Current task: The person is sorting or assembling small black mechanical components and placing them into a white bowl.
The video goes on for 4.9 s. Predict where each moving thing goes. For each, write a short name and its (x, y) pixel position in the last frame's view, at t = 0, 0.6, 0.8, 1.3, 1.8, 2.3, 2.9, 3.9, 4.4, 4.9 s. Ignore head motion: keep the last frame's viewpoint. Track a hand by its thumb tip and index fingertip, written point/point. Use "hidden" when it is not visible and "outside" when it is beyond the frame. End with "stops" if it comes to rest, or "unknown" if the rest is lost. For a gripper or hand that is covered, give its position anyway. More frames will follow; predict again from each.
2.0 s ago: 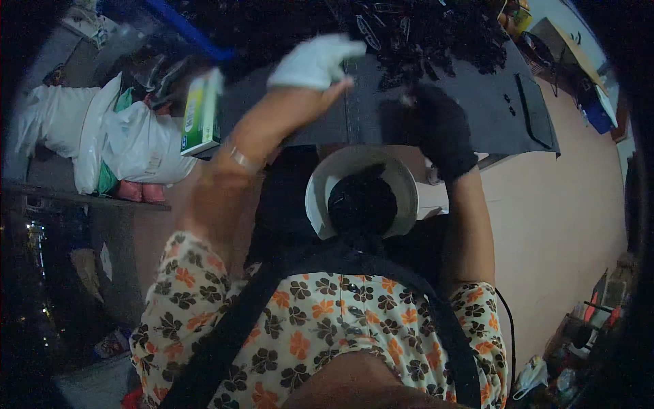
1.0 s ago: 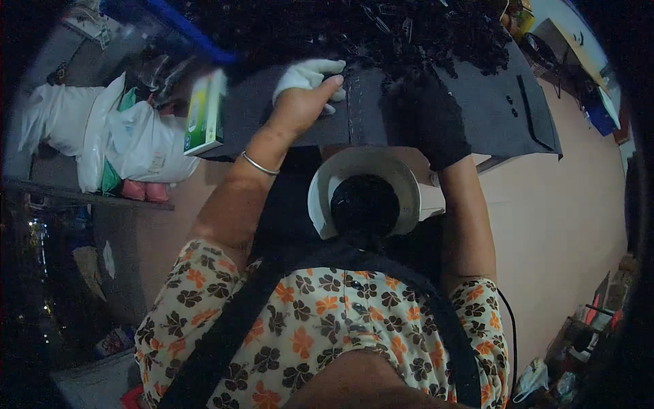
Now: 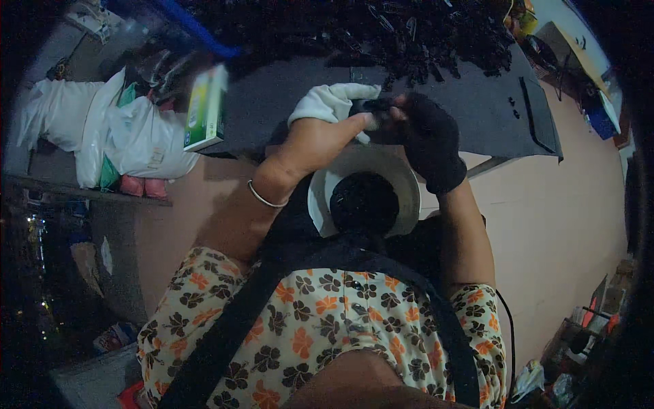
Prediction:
black hair clip: (372, 105) (368, 98) (385, 90) (373, 122) hidden hidden hidden hidden hidden hidden
black hair clip: hidden hidden hidden hidden hidden (358, 77) (370, 100) hidden hidden hidden
black hair clip: hidden hidden hidden hidden hidden hidden hidden (356, 43) (360, 66) (365, 98)
left hand: (368, 117)/(374, 96) (362, 116)/(372, 92) (374, 127)/(387, 104) (363, 128)/(371, 113) (351, 66)/(355, 53) (346, 80)/(352, 67) (365, 110)/(376, 89) (363, 56)/(361, 39) (340, 67)/(342, 65) (351, 85)/(368, 89)
right hand: (394, 112)/(394, 99) (399, 112)/(401, 104) (389, 111)/(385, 115) (378, 130)/(384, 114) (408, 90)/(409, 72) (411, 86)/(419, 71) (393, 124)/(388, 106) (382, 100)/(392, 85) (400, 109)/(399, 90) (395, 125)/(388, 111)

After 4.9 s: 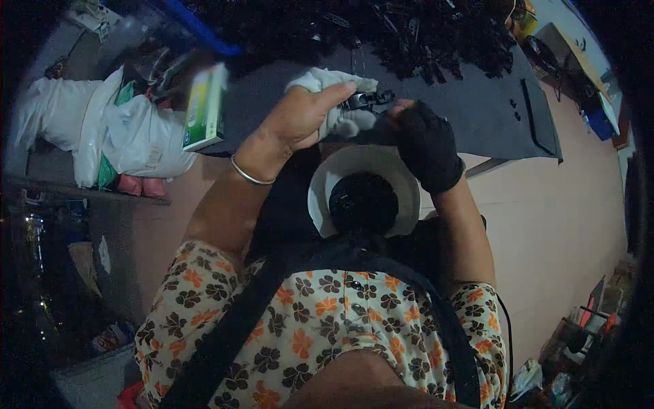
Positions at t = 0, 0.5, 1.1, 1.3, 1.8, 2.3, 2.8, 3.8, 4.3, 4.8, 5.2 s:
black hair clip: (368, 99) (373, 110) (387, 93) (377, 106) hidden hidden hidden hidden hidden hidden hidden
black hair clip: hidden hidden hidden hidden hidden hidden (382, 55) (377, 101) (375, 108) (380, 124) hidden
left hand: (354, 86)/(371, 90) (373, 110)/(377, 102) (376, 125)/(388, 104) (373, 122)/(381, 103) (361, 106)/(370, 83) (389, 49)/(397, 49) (370, 59)/(375, 49) (375, 108)/(384, 91) (376, 118)/(386, 100) (370, 127)/(379, 115) (371, 117)/(370, 88)
right hand: (397, 126)/(391, 113) (392, 133)/(385, 117) (388, 113)/(383, 117) (388, 112)/(387, 110) (393, 126)/(399, 114) (427, 91)/(428, 76) (428, 103)/(432, 86) (401, 120)/(399, 109) (403, 127)/(397, 118) (382, 134)/(388, 115) (401, 133)/(405, 124)

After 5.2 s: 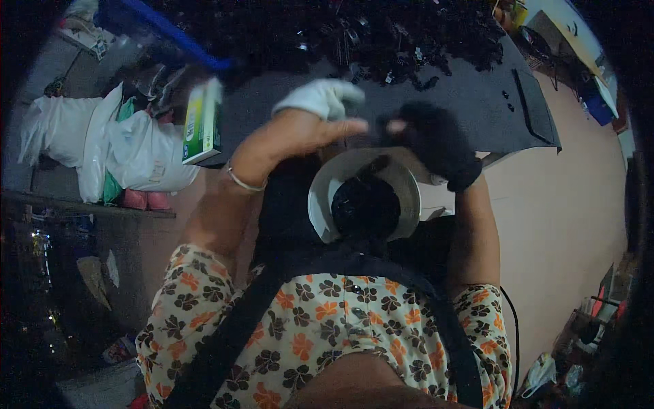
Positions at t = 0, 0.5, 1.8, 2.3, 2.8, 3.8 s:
black hair clip: hidden (347, 41) (379, 95) (377, 102) (374, 130) hidden
left hand: (364, 120)/(362, 91) (339, 55)/(342, 35) (371, 109)/(378, 88) (366, 113)/(371, 98) (364, 130)/(370, 110) (367, 76)/(370, 61)
right hand: (396, 134)/(400, 124) (427, 100)/(432, 87) (393, 104)/(396, 99) (390, 107)/(394, 96) (384, 138)/(389, 119) (414, 92)/(415, 83)

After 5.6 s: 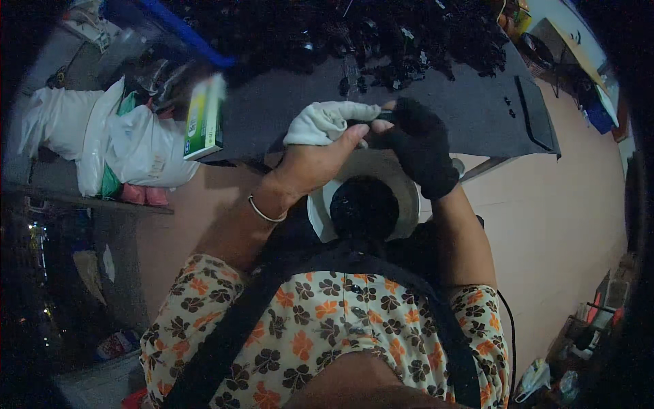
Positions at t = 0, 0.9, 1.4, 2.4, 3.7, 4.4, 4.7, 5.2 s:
black hair clip: hidden (359, 42) (373, 77) (364, 113) hidden hidden hidden hidden
black hair clip: hidden hidden hidden hidden hidden (371, 93) (374, 100) (390, 87)
left hand: (365, 125)/(371, 110) (356, 55)/(358, 35) (366, 87)/(369, 69) (360, 118)/(368, 107) (347, 70)/(349, 59) (370, 98)/(378, 83) (376, 106)/(377, 92) (382, 121)/(390, 102)
right hand: (381, 116)/(380, 109) (404, 86)/(409, 71) (404, 94)/(408, 83) (387, 134)/(377, 119) (411, 92)/(417, 84) (397, 111)/(394, 100) (398, 118)/(392, 109) (396, 106)/(393, 106)

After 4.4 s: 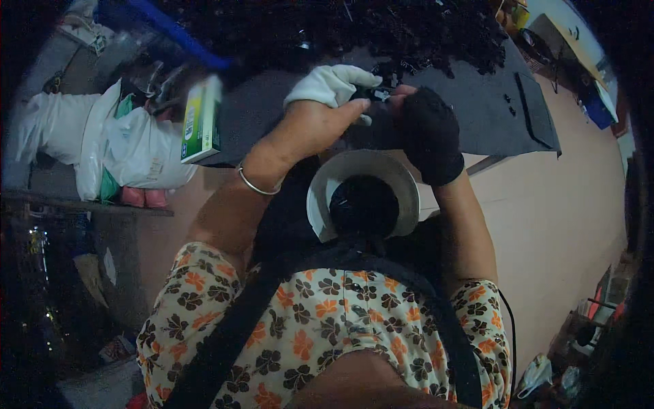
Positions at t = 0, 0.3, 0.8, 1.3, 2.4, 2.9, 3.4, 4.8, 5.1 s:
black hair clip: (370, 93) (373, 101) (388, 87) (374, 117) hidden hidden hidden hidden hidden
black hair clip: hidden hidden hidden hidden (346, 44) (369, 75) (370, 78) hidden hidden
left hand: (369, 98)/(377, 83) (375, 106)/(376, 92) (381, 122)/(389, 103) (367, 123)/(371, 108) (357, 53)/(362, 37) (356, 68)/(363, 67) (360, 85)/(376, 73) (402, 45)/(409, 48) (394, 47)/(403, 48)
right hand: (396, 111)/(393, 100) (398, 118)/(391, 109) (395, 105)/(392, 106) (382, 120)/(386, 106) (392, 78)/(394, 60) (386, 99)/(384, 92) (393, 94)/(396, 87) (394, 99)/(391, 83) (405, 90)/(409, 74)

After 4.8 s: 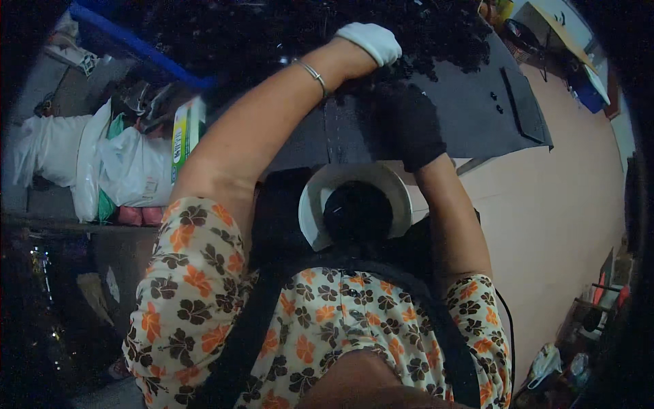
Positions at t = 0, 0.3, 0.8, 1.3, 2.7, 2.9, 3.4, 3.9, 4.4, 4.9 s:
black hair clip: hidden hidden (377, 40) (366, 86) hidden hidden hidden hidden hidden hidden
black hair clip: hidden hidden hidden hidden hidden hidden (349, 59) (329, 88) (339, 102) (337, 102)
left hand: (384, 51)/(393, 54) (376, 54)/(386, 54) (369, 40)/(381, 30) (363, 97)/(375, 74) (398, 54)/(389, 38) (399, 56)/(389, 43) (346, 66)/(349, 49) (323, 96)/(326, 77) (335, 114)/(341, 88) (330, 123)/(338, 95)
right hand: (378, 109)/(374, 93) (388, 99)/(392, 82) (407, 93)/(410, 80) (399, 101)/(396, 95) (405, 88)/(410, 73) (402, 81)/(406, 72) (406, 91)/(416, 90) (400, 87)/(399, 75) (365, 106)/(357, 99) (363, 103)/(358, 97)

